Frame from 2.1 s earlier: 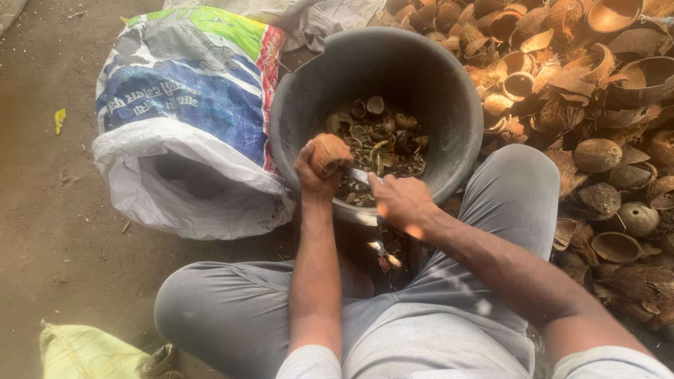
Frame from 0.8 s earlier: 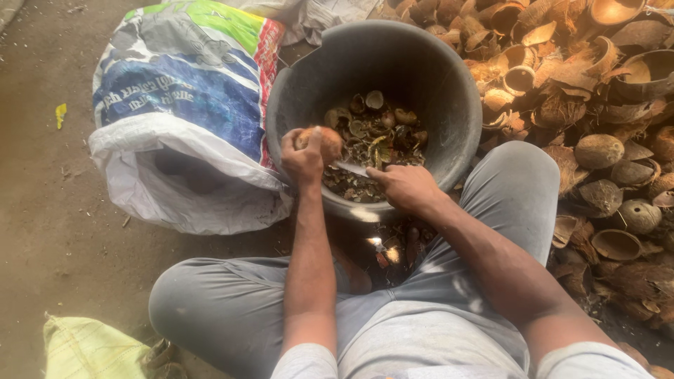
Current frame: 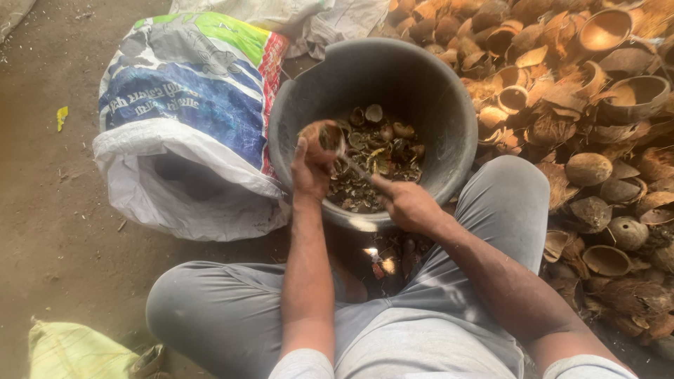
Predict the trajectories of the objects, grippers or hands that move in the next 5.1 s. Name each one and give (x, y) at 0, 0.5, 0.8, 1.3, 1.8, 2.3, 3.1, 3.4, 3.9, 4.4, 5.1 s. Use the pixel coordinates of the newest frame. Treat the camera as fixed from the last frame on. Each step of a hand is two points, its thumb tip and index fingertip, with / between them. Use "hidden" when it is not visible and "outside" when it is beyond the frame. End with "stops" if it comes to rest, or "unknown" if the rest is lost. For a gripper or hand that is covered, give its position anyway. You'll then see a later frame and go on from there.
brown coconut shell: (323, 141) (321, 162) (332, 165) (319, 158) (326, 158) (313, 159) (323, 157) (312, 164) (330, 165) (329, 167) (326, 160)
metal knife: (363, 175) (358, 198) (362, 203) (357, 188) (358, 195) (345, 187) (350, 187) (339, 187) (360, 183) (355, 186) (343, 184)
left hand: (307, 143)/(321, 128) (301, 151)/(317, 136) (325, 157)/(333, 139) (313, 143)/(318, 140) (320, 154)/(323, 135) (310, 149)/(296, 147) (317, 151)/(319, 138) (302, 155)/(302, 148) (319, 159)/(326, 142) (319, 153)/(329, 147) (310, 146)/(320, 140)
right hand: (379, 198)/(370, 174) (375, 216)/(369, 193) (373, 217)/(368, 197) (375, 208)/(362, 187) (369, 208)/(362, 186) (366, 213)/(352, 179) (370, 209)/(361, 181) (351, 207)/(349, 186) (369, 192)/(373, 193) (365, 195)/(365, 191) (358, 205)/(351, 175)

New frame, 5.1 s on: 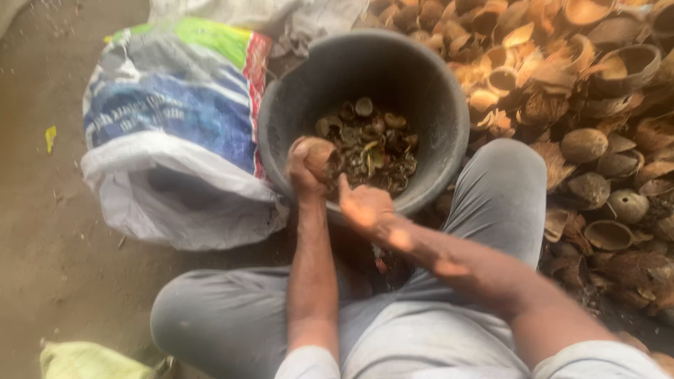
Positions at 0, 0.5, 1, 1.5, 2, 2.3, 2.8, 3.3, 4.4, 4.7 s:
brown coconut shell: (319, 159) (324, 162) (302, 155) (301, 163) (313, 164) (297, 162) (317, 162) (294, 158) (295, 157) (309, 156)
metal knife: (338, 181) (347, 184) (333, 180) (331, 195) (322, 192) (324, 186) (331, 194) (323, 181) (321, 187) (337, 190)
left hand: (301, 146)/(311, 139) (313, 151)/(318, 138) (282, 145)/(287, 140) (274, 155)/(295, 139) (293, 157)/(302, 144) (281, 157)/(290, 148) (296, 151)/(306, 138) (273, 152)/(285, 147) (280, 144)/(288, 144) (300, 146)/(306, 140)
right hand: (356, 201)/(346, 172) (371, 202)/(358, 180) (342, 201)/(343, 179) (362, 218)/(340, 192) (324, 202)/(318, 187) (329, 198)/(324, 182) (350, 216)/(340, 186) (337, 197)/(329, 186) (332, 207)/(325, 189) (348, 202)/(338, 188)

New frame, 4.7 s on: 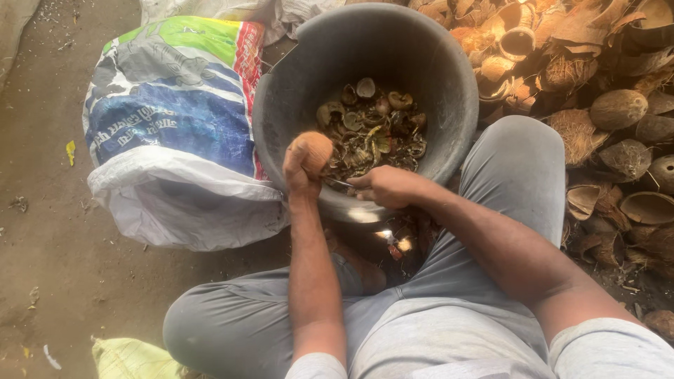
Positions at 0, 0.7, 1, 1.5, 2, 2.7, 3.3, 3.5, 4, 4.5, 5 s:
brown coconut shell: (313, 152) (302, 149) (315, 152) (292, 154) (300, 156) (315, 159) (305, 151) (303, 153) (296, 154) (312, 160) (315, 160)
metal knife: (345, 184) (327, 179) (338, 177) (328, 180) (333, 177) (331, 189) (329, 172) (336, 180) (339, 173) (332, 188) (324, 189)
left hand: (301, 143)/(308, 134) (284, 137)/(284, 141) (303, 141)/(308, 127) (263, 146)/(277, 137) (273, 149)/(300, 135) (301, 157)/(300, 138) (300, 142)/(285, 142) (294, 142)/(283, 133) (263, 152)/(291, 138) (285, 147)/(309, 132) (291, 161)/(298, 135)
right hand: (357, 196)/(347, 181) (336, 195)/(326, 171) (350, 189)/(344, 173) (340, 198)/(330, 176) (351, 196)/(341, 172) (333, 195)/(332, 192) (343, 196)/(331, 174) (347, 193)/(342, 179) (344, 192)/(338, 164) (350, 201)/(338, 183) (330, 203)/(324, 184)

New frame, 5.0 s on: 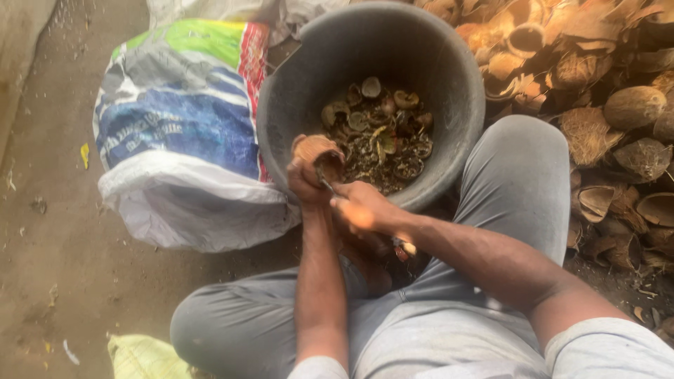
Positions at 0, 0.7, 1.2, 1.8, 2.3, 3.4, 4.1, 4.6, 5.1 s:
metal knife: (330, 187) (339, 182) (338, 183) (336, 186) (343, 194) (337, 183) (344, 183) stops
left hand: (296, 159)/(304, 134) (293, 145)/(316, 133) (307, 156)/(317, 140) (295, 150)/(313, 138) (296, 155)/(302, 136) (286, 151)/(286, 138) (312, 150)/(323, 142) (296, 152)/(297, 145) (302, 150)/(310, 144)
right hand: (335, 201)/(330, 182) (359, 196)/(352, 177) (337, 194)/(336, 182) (335, 185)/(330, 190) (349, 207)/(338, 184) (348, 197)/(343, 178) (357, 198)/(355, 174) (363, 199)/(355, 172) (355, 195)/(349, 172)

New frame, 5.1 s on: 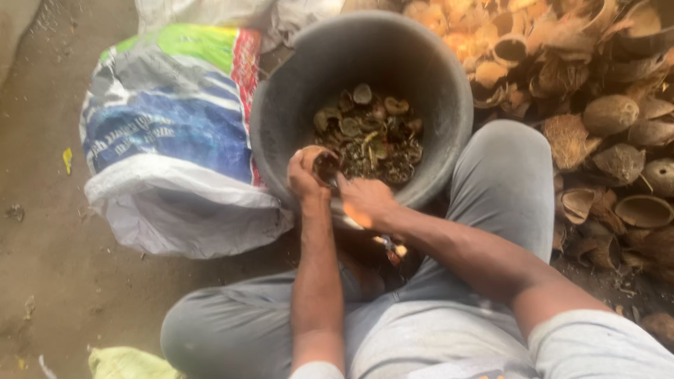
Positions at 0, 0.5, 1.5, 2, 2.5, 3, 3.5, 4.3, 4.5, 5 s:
brown coconut shell: (320, 164) (313, 156) (314, 158) (289, 152) (304, 159) (307, 157) (306, 161) (301, 159) (304, 161) (310, 164)
metal knife: (335, 180) (331, 164) (336, 187) (344, 156) (336, 191) (329, 175) (335, 187) (333, 170) (333, 176) (336, 177)
left hand: (295, 150)/(303, 144) (286, 143)/(296, 138) (316, 149)/(298, 141) (284, 142)/(263, 150) (277, 151)/(290, 137) (288, 154)/(295, 141) (284, 152)/(292, 140) (276, 154)/(285, 138) (280, 154)/(288, 139) (283, 154)/(301, 144)
right hand: (349, 195)/(343, 172) (351, 188)/(342, 158) (348, 200)/(346, 185) (358, 179)/(360, 155) (346, 206)/(337, 184) (344, 196)/(336, 167) (352, 201)/(347, 189) (371, 190)/(347, 168) (348, 191)/(338, 173) (354, 193)/(342, 176)

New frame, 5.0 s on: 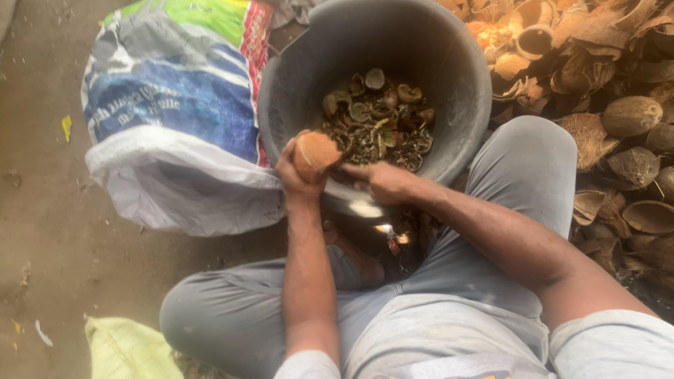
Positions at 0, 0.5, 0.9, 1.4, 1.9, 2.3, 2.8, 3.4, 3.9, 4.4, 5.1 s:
metal knife: (342, 168) (344, 172) (345, 175) (349, 160) (352, 165) (348, 165) (345, 163) (337, 171) (334, 173) (344, 153) (347, 169)
left hand: (289, 142)/(308, 133) (296, 140)/(313, 129) (294, 143)/(314, 134) (289, 138)/(313, 126) (299, 140)/(314, 130) (299, 140)/(323, 130) (296, 139)/(312, 129) (289, 135)/(319, 126) (303, 134)/(300, 125) (286, 138)/(299, 125) (304, 144)/(326, 128)
right hand: (359, 186)/(348, 167) (356, 187)/(348, 163) (356, 190)/(350, 169) (362, 179)/(350, 152) (357, 177)/(342, 151) (353, 184)/(345, 155) (355, 181)/(345, 154) (359, 180)/(335, 161) (365, 186)/(334, 158) (366, 166)/(351, 138) (365, 178)/(351, 156)

